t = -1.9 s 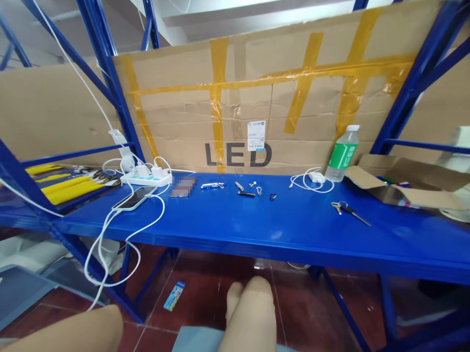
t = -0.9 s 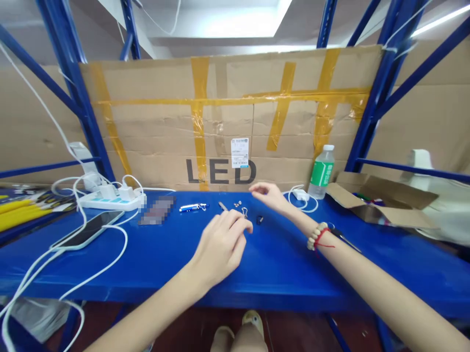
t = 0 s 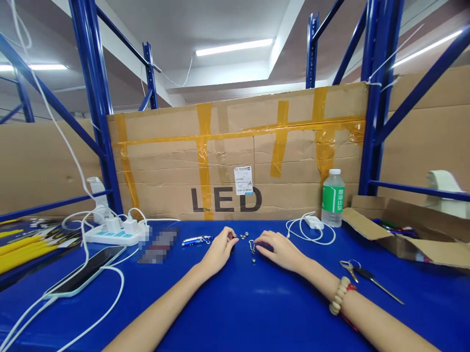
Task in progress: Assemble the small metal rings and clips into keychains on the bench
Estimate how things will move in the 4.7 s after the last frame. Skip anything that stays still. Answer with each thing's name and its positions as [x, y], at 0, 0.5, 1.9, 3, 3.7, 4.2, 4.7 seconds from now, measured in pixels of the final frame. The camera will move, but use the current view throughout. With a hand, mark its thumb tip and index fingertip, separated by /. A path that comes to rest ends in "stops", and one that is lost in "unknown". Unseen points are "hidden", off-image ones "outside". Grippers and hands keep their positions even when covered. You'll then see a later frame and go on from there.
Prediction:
black metal keychain flashlight tube: [229, 240] [239, 239] [240, 242] [241, 244] [238, 239] stops
small silver metal ring piece: [253, 261] [250, 259] [252, 252] [247, 246] hidden hidden hidden
left hand: [237, 238]/[235, 239] [239, 243]/[242, 240] [243, 246]/[244, 243] [244, 249]/[246, 244] [241, 243]/[241, 240] [240, 242]/[241, 240] [237, 241]/[237, 238]
right hand: [257, 248]/[254, 246] [251, 264]/[249, 262] [254, 258]/[253, 255] [251, 248]/[247, 246] [253, 253]/[246, 246] [255, 251]/[251, 250] [254, 252]/[255, 252]

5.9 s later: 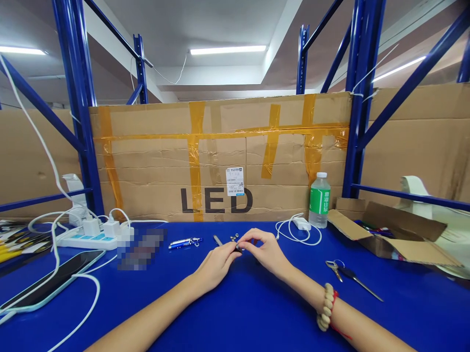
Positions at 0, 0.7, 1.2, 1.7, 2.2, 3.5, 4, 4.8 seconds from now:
small silver metal ring piece: [239, 246] [241, 247] [243, 254] hidden hidden hidden hidden [241, 256]
left hand: [238, 251]/[241, 256] [238, 252]/[240, 258] [239, 257]/[243, 259] [239, 260]/[244, 265] [240, 258]/[244, 264] [243, 258]/[248, 256] [243, 258]/[248, 261] [242, 257]/[245, 257]
right hand: [241, 241]/[239, 243] [243, 242]/[243, 246] [243, 253]/[245, 254] [242, 257]/[245, 266] [240, 255]/[250, 270] [241, 256]/[248, 268] [241, 258]/[248, 269] [240, 255]/[247, 264]

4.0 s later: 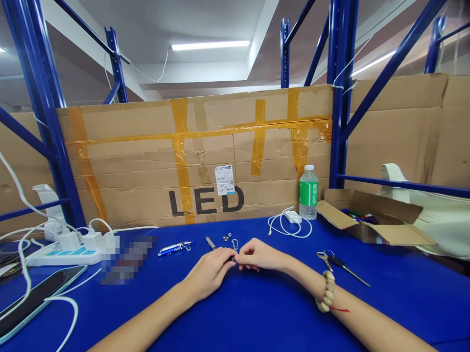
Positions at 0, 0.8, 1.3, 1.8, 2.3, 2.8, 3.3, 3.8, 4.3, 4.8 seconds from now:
black metal keychain flashlight tube: [231, 258] [229, 257] [224, 252] [226, 257] [227, 252] [226, 249] [230, 258] [229, 261] [229, 258] [227, 251]
small silver metal ring piece: hidden [233, 257] [229, 250] [231, 254] [231, 251] [230, 247] [234, 257] [233, 255] [232, 252] [231, 250]
left hand: [235, 260]/[240, 262] [233, 259]/[237, 258] [231, 252]/[233, 254] [233, 255]/[234, 257] [229, 254]/[236, 252] [229, 252]/[234, 247] [232, 260]/[237, 262] [231, 263]/[238, 263] [232, 260]/[239, 256] [229, 253]/[233, 256]
right hand: [233, 259]/[241, 270] [231, 257]/[240, 264] [233, 252]/[231, 248] [234, 255]/[233, 252] [233, 252]/[234, 250] [232, 248]/[231, 245] [234, 261]/[239, 259] [232, 262]/[240, 265] [229, 257]/[242, 262] [233, 252]/[232, 247]

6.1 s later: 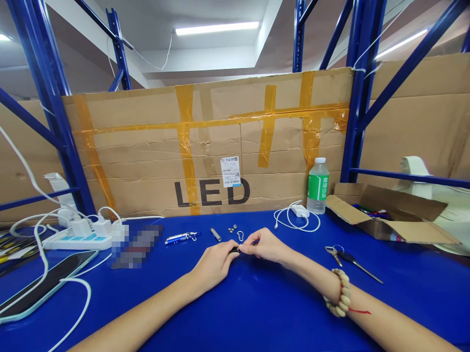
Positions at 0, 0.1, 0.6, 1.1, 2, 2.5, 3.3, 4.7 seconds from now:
right hand: [237, 249]/[243, 253] [237, 248]/[245, 253] [243, 256]/[247, 257] [241, 252]/[243, 253] [238, 250]/[247, 256] [237, 248]/[246, 253] [236, 247]/[245, 252] [236, 247]/[237, 245]

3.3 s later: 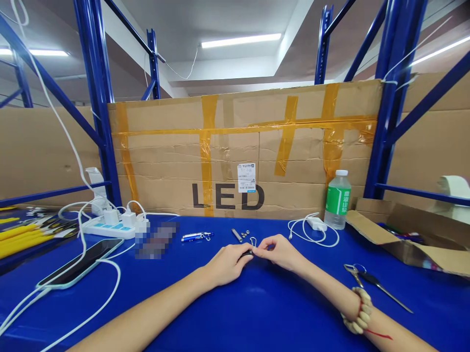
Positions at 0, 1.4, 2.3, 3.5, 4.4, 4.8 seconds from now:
left hand: [250, 255]/[254, 258] [252, 258]/[257, 257] [251, 248]/[257, 247] [252, 252]/[258, 252] [250, 256]/[255, 259] [250, 256]/[254, 259]
right hand: [251, 251]/[259, 258] [251, 251]/[251, 249] [258, 247]/[255, 244] [263, 243]/[254, 247] [257, 257]/[258, 257] [256, 257]/[259, 259]

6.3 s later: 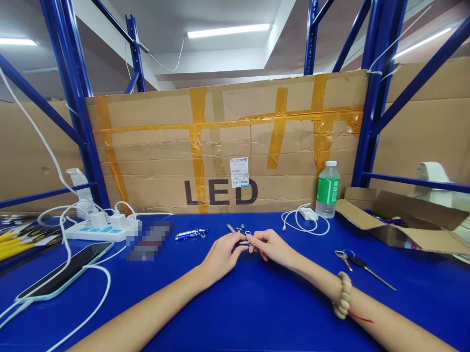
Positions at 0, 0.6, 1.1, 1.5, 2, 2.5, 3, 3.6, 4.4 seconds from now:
right hand: [246, 237]/[250, 253] [246, 236]/[252, 249] [245, 236]/[248, 238] [245, 237]/[248, 239] [245, 236]/[250, 242] [245, 236]/[251, 246] [246, 237]/[249, 241] [246, 238]/[248, 234] [249, 247]/[253, 246]

